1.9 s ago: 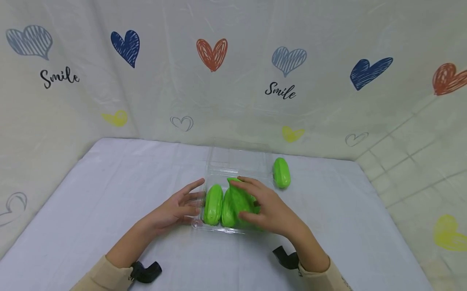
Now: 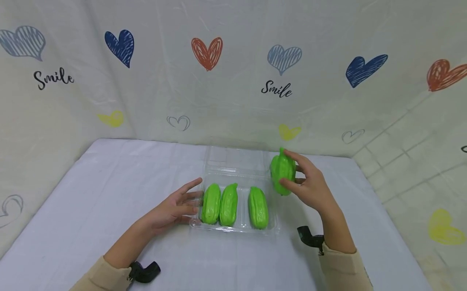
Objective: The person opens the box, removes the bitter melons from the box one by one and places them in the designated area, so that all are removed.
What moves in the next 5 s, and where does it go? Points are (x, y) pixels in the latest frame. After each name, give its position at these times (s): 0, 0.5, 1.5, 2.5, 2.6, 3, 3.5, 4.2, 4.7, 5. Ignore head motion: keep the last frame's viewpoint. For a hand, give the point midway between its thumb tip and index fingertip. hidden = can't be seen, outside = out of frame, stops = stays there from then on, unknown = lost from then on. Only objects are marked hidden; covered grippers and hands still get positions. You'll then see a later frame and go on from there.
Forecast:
green bitter melon: (285, 173) (290, 172) (295, 172) (299, 173) (299, 173) (299, 175) (296, 176) (295, 171) stops
right hand: (288, 167) (293, 165) (300, 164) (305, 164) (305, 165) (306, 169) (302, 176) (303, 176) (302, 170) (294, 168)

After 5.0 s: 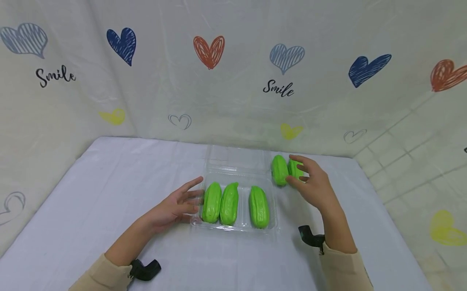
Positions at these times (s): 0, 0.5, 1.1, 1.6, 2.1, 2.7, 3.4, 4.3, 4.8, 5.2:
green bitter melon: (259, 207) (259, 207) (259, 207) (259, 207) (254, 208) (251, 209) (252, 209) (260, 198) (270, 191) (282, 184)
right hand: (295, 168) (280, 173) (263, 184) (255, 191) (253, 197) (248, 202) (249, 203) (260, 194) (270, 186) (283, 178)

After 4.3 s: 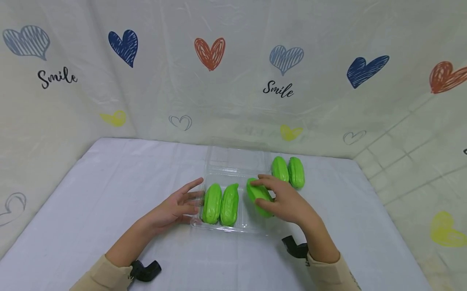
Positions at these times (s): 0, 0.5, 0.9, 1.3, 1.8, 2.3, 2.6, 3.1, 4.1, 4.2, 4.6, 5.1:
green bitter melon: (260, 198) (270, 191) (282, 185) (288, 181) (298, 177) (307, 174) (310, 174) (314, 174) (315, 181) (314, 181) (314, 175) (316, 176)
right hand: (260, 194) (270, 187) (283, 178) (290, 175) (301, 169) (313, 165) (316, 166) (321, 168) (319, 180) (320, 181) (322, 178) (326, 173)

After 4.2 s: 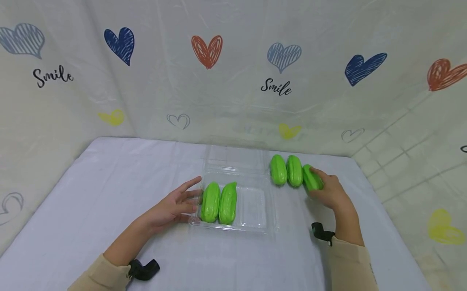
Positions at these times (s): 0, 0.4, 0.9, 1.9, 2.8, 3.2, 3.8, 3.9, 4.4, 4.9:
right hand: (318, 180) (321, 176) (324, 172) (287, 165) (260, 178) (254, 182) (246, 188) (244, 189) (233, 198) (226, 208)

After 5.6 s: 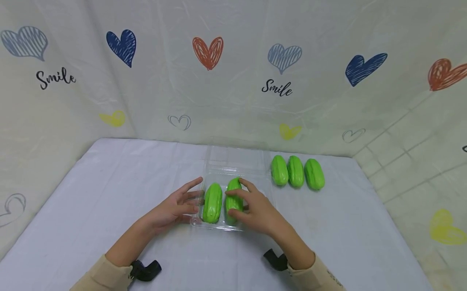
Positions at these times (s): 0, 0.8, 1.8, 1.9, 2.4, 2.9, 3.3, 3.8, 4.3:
green bitter melon: (234, 200) (246, 194) (273, 192) (276, 191) (288, 189) (292, 192) (292, 195) (292, 197) (292, 200)
right hand: (233, 205) (246, 198) (272, 195) (276, 194) (288, 192) (293, 193) (293, 197) (293, 201) (291, 204)

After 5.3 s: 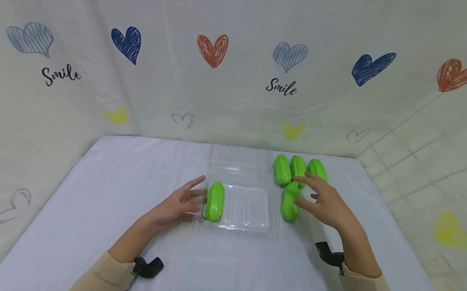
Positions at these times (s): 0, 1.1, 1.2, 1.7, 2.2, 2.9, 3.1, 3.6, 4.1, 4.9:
green bitter melon: (215, 201) (215, 201) (215, 201) (215, 201) (215, 201) (215, 201) (215, 201) (221, 201) (227, 199) (255, 191)
right hand: (300, 190) (248, 192) (244, 193) (233, 196) (223, 201) (214, 208) (214, 208) (220, 206) (228, 205) (257, 200)

